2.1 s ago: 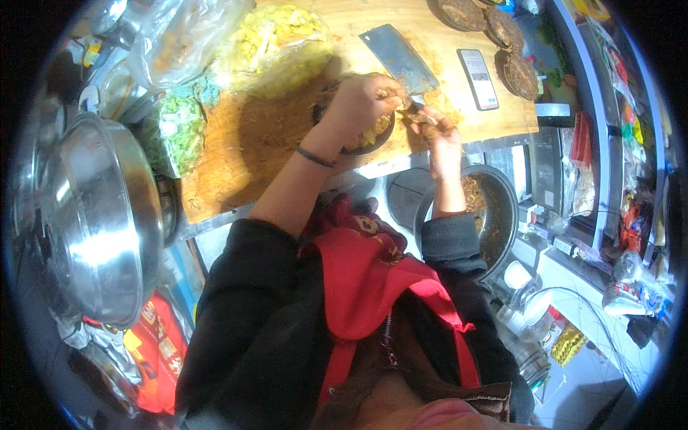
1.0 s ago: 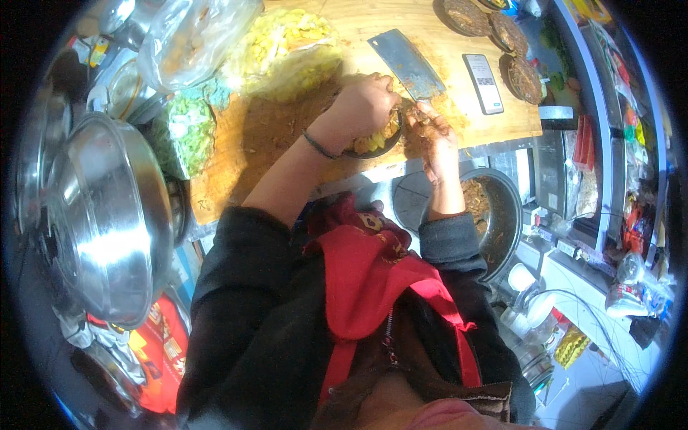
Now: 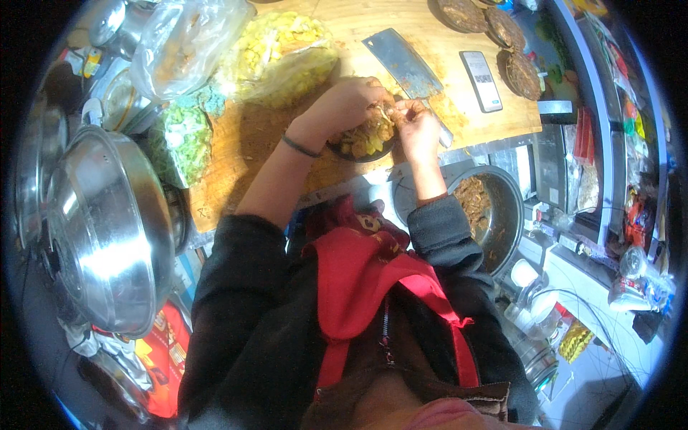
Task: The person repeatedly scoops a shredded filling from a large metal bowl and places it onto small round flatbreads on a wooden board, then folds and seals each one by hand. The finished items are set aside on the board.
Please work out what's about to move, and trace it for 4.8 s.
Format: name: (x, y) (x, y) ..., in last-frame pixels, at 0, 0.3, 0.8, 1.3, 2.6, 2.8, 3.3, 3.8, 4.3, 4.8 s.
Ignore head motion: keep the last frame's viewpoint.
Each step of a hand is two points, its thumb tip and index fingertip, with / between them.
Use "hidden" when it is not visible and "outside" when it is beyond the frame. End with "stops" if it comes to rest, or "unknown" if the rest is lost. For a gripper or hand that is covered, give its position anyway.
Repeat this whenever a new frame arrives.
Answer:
seasoned meat slice: (387, 111) (379, 104) (387, 107) (372, 103) hidden hidden hidden hidden hidden hidden
wide seasoned meat slice: hidden hidden hidden hidden hidden hidden (445, 232) (502, 212) (282, 159) (275, 149)
left hand: (379, 109)/(385, 102) (369, 111)/(372, 107) (380, 105)/(384, 100) (350, 102)/(355, 90) (266, 141)/(269, 136) (269, 154)/(263, 147) (262, 158)/(254, 144) (289, 151)/(290, 143) (266, 163)/(261, 139) (258, 154)/(253, 147)
right hand: (393, 113)/(397, 111) (395, 115)/(398, 112) (406, 114)/(410, 106) (401, 109)/(403, 103) (453, 198)/(454, 195) (445, 242)/(440, 242) (449, 233)/(449, 234) (499, 216)/(500, 211) (290, 160)/(280, 152) (285, 150)/(287, 150)

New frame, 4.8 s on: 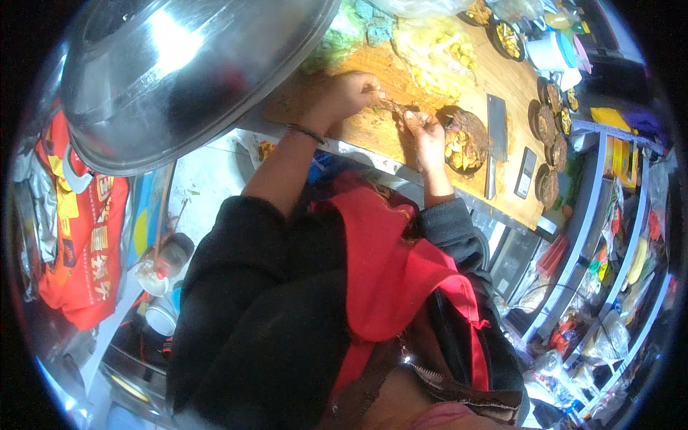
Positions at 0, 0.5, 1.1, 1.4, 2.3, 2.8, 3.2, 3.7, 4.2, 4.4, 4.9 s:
steel cleaver: (496, 140) (496, 140) (496, 140) (496, 140) (496, 140) (496, 140) (496, 139) (523, 148) (414, 137) (403, 122) (437, 104)
wide seasoned meat slice: (396, 107) (403, 104) (397, 111) (414, 117) (391, 122) (394, 117) (398, 122) (393, 120) (390, 122) (389, 118) (390, 112)
left hand: (380, 99)/(377, 90) (378, 98)/(386, 90) (383, 99)/(396, 88) (405, 125)/(425, 114) (383, 114)/(380, 107) (391, 105)/(393, 98) (378, 134)/(390, 119) (378, 125)/(379, 115) (383, 131)/(386, 121) (385, 130)/(390, 120) (381, 120)/(382, 114)
right hand: (408, 115)/(408, 116) (420, 118)/(420, 111) (412, 131)/(417, 119) (415, 128)/(421, 118) (404, 136)/(404, 132) (408, 147)/(402, 133) (487, 169)/(500, 158) (507, 178)/(510, 175) (433, 178)/(439, 175) (421, 158)/(429, 157) (441, 139)/(444, 137)

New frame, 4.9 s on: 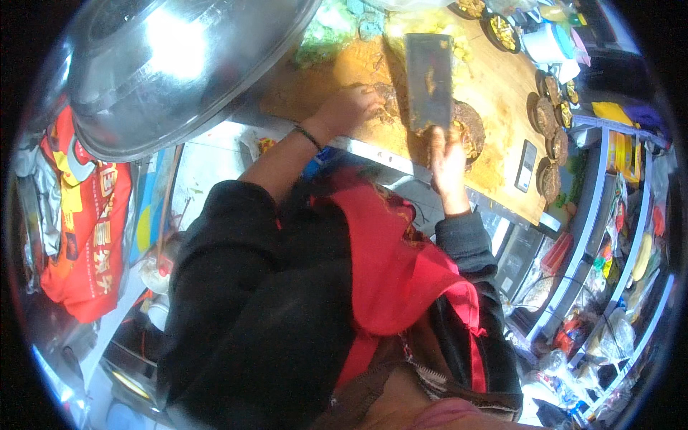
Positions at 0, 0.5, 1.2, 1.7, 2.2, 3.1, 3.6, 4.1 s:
steel cleaver: (430, 95) (506, 139) (496, 131) stops
wide seasoned meat slice: (384, 103) (386, 101) (400, 95) (423, 115) (465, 125) (465, 126) hidden hidden
left hand: (375, 111)/(377, 105) (377, 96)/(380, 85) (407, 94)/(410, 82) (417, 104)/(419, 94) (454, 115)/(453, 111) (446, 129)/(447, 122) (406, 105)/(409, 97) (371, 110)/(367, 100)
right hand: (435, 128)/(439, 127) (493, 162)/(502, 162) (419, 113)/(434, 94) (429, 126)/(434, 121) (475, 142)/(481, 143) (476, 144)/(477, 148) (458, 137)/(463, 133) (375, 123)/(383, 112)

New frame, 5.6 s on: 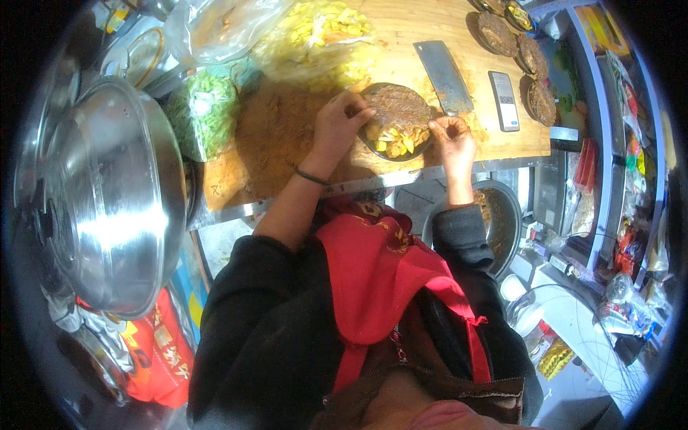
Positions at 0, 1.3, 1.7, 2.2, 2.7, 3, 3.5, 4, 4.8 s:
seasoned meat strip: (399, 119) (404, 120) (426, 127) (425, 127) (414, 119) (408, 121) (402, 123) hidden hidden
left hand: (371, 113)/(361, 111) (378, 118)/(376, 111) (419, 117)/(429, 113) (423, 119)/(430, 116) (397, 93)/(398, 86) (393, 138)/(391, 131) (375, 150)/(379, 139) (370, 163)/(376, 153) (291, 142)/(287, 128)
right hand: (431, 125)/(437, 122) (433, 130)/(441, 125) (428, 133)/(435, 129) (428, 131)/(433, 130) (435, 125)/(439, 123) (433, 123)/(434, 121) (439, 130)/(440, 127) (394, 145)/(398, 140) (344, 166)/(347, 140)

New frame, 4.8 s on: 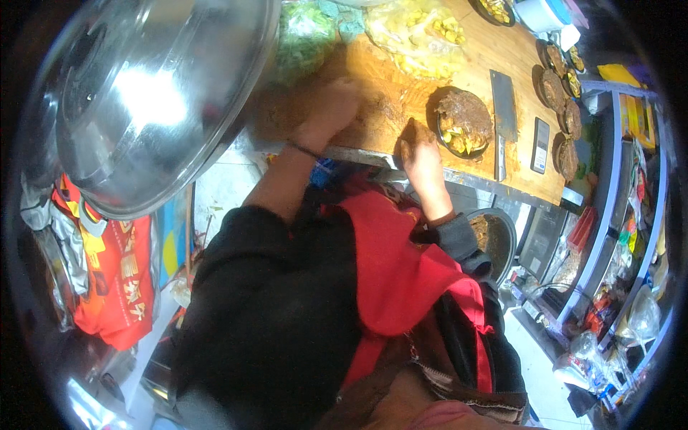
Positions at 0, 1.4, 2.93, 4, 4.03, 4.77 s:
small seasoned meat piece: (376, 110) (476, 134) (461, 140) (466, 138) (466, 138) hidden
left hand: (364, 102)/(365, 89) (469, 145)/(473, 134) (447, 130)/(447, 124) (432, 123)/(439, 118) (430, 122)/(435, 117) (357, 104)/(353, 91)
right hand: (405, 143)/(416, 122) (485, 141)/(490, 130) (471, 152)/(474, 147) (480, 157)/(481, 145) (481, 161)/(482, 149) (419, 240)/(416, 242)

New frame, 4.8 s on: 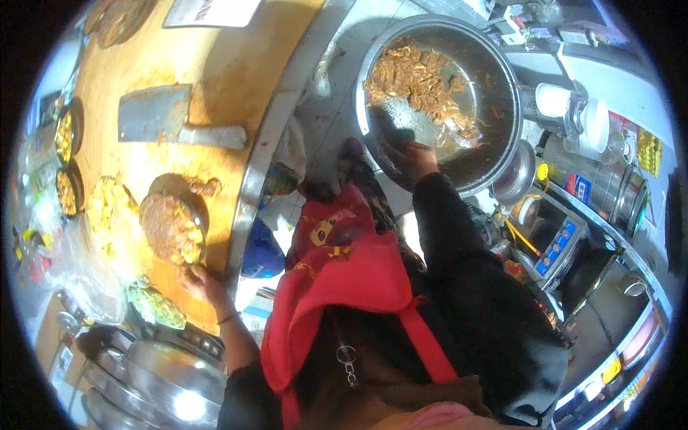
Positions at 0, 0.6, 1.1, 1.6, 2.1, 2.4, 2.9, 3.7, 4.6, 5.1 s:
clump of seasoned meat: hidden (384, 84) (409, 86) (432, 102) (437, 106) (434, 113) (397, 62) (433, 97) (443, 107) hidden
left hand: (194, 266)/(185, 265) (198, 277)/(179, 280) (195, 272)/(184, 270) (193, 265)/(183, 262) (191, 267)/(183, 265) (188, 277)/(183, 270) (194, 281)/(172, 293) (194, 272)/(183, 271) (189, 274)/(175, 276) (189, 289)/(170, 301)
right hand: (400, 143)/(401, 145) (365, 96)/(366, 85) (414, 90)/(406, 78) (429, 108)/(430, 94) (441, 112)/(439, 115) (430, 116)/(432, 115) (391, 62)/(401, 58) (438, 101)/(436, 90) (443, 110)/(442, 104) (439, 68)/(452, 65)

